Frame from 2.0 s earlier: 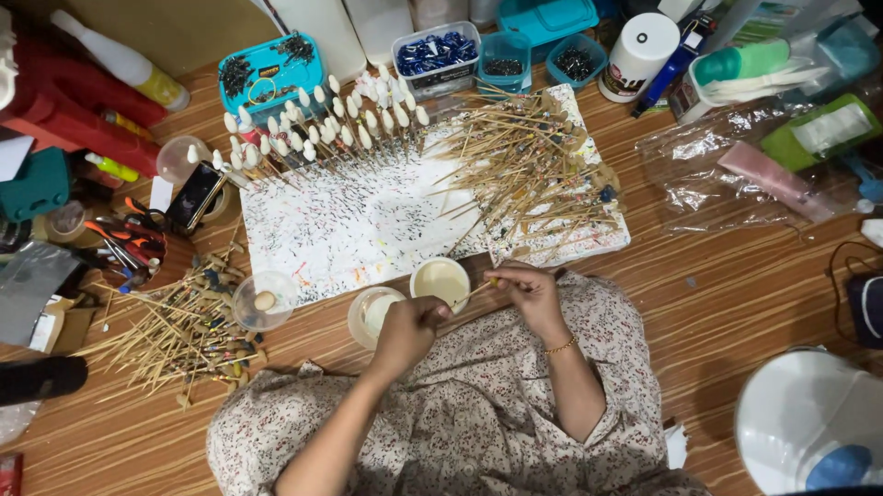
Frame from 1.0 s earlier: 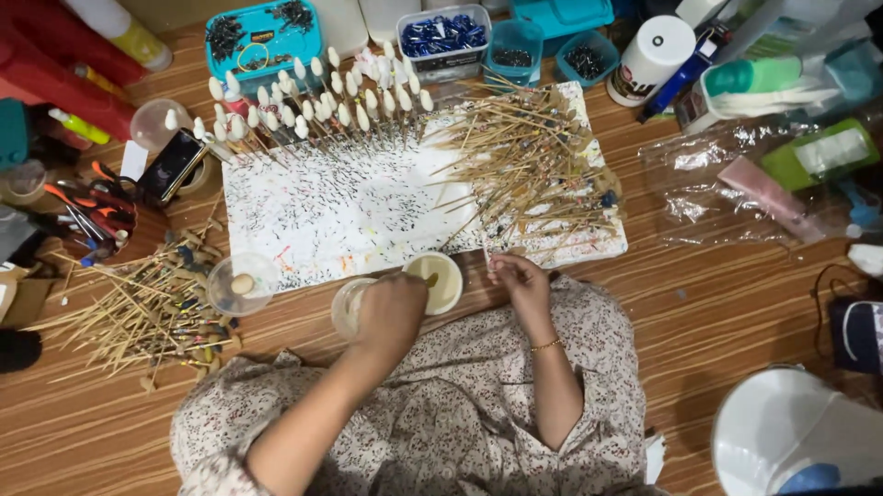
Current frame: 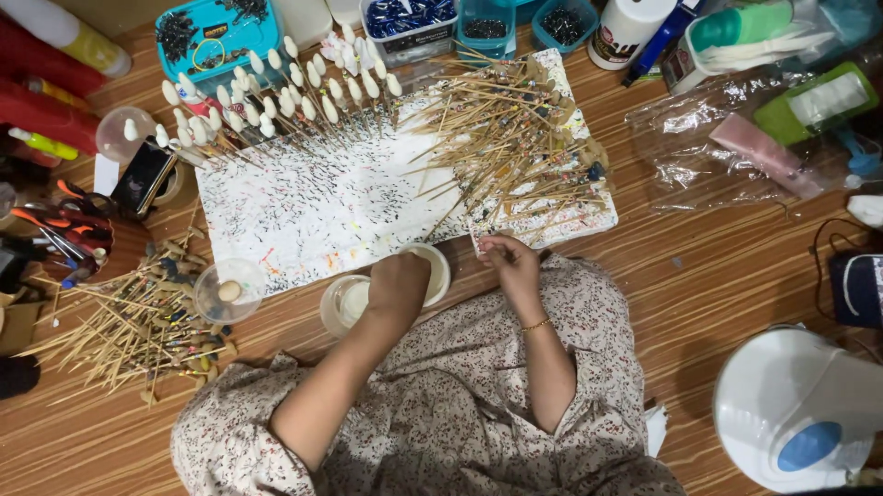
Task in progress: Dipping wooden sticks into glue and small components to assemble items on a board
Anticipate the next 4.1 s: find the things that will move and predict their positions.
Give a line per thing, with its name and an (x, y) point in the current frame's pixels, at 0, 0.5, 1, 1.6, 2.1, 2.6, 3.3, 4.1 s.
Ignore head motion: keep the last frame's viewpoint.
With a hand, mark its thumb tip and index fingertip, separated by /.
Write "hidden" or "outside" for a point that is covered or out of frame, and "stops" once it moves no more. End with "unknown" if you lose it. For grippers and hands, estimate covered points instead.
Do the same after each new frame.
left hand: (401, 275)/(410, 278) (400, 276)/(408, 278) (339, 330)/(344, 316) (395, 291)/(399, 292) (398, 285)/(403, 287) (397, 285)/(405, 289) (353, 346)/(351, 330) (368, 337)/(370, 334)

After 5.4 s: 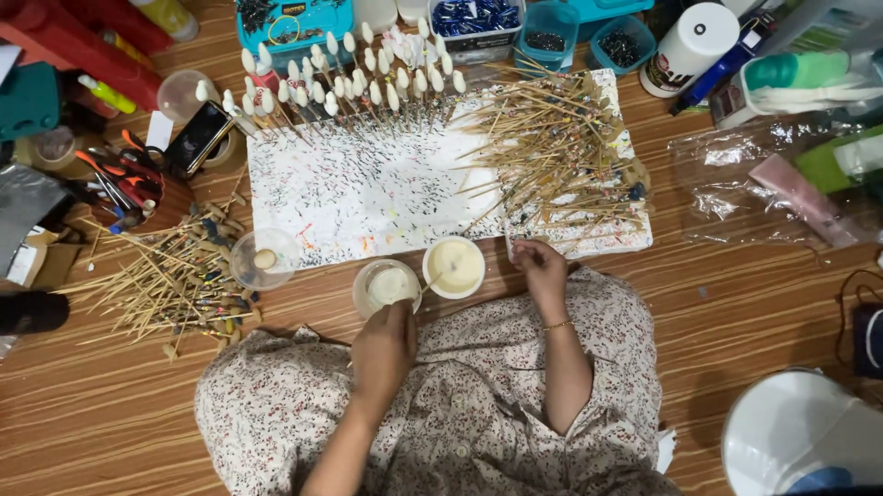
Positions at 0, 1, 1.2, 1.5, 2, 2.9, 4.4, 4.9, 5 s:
wooden stick with a white-coated tip: (435, 281) (440, 287) (435, 299) (408, 342) hidden hidden (347, 306) (266, 201) (244, 159)
left hand: (406, 310)/(406, 303) (393, 321)/(397, 306) (391, 339)/(395, 329) (364, 342)/(374, 347) (376, 274)/(377, 274) (399, 275)/(400, 280) (351, 328)/(345, 321) (309, 242)/(312, 241) (301, 204)/(303, 197)

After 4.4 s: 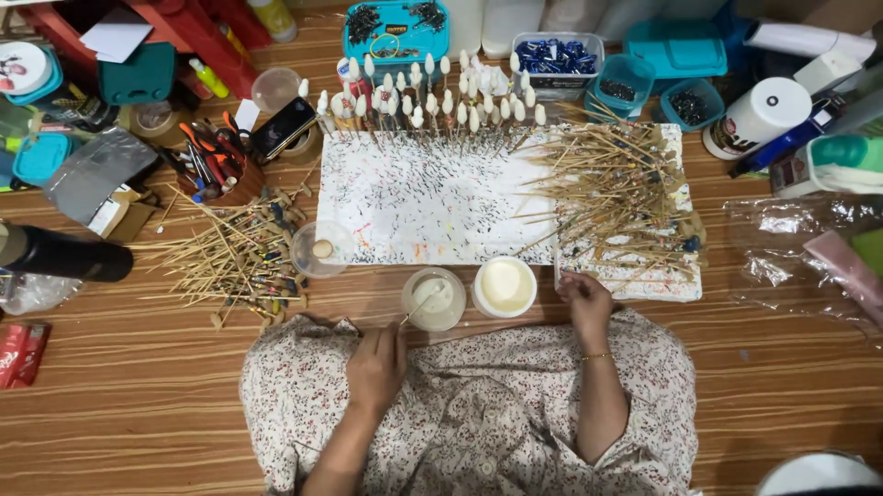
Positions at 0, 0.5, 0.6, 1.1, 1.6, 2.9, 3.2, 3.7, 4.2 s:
wooden stick with a white-coated tip: (421, 304) (368, 197) (358, 158) (386, 117) (394, 120) (400, 119) stops
left hand: (398, 331)/(393, 324) (377, 244)/(378, 243) (377, 207)/(380, 202) (406, 147)/(405, 142) (410, 152)/(410, 145) (414, 150)/(412, 145) (414, 156)/(410, 146) (395, 223)/(394, 216) (487, 297)/(473, 248)
right hand: (568, 282)/(565, 274) (566, 277)/(564, 270) (565, 277)/(563, 269) (568, 279)/(566, 272) (566, 284)/(566, 276) (565, 282)/(565, 276) (562, 281)/(561, 275) (557, 284)/(554, 274) (529, 310)/(538, 255)

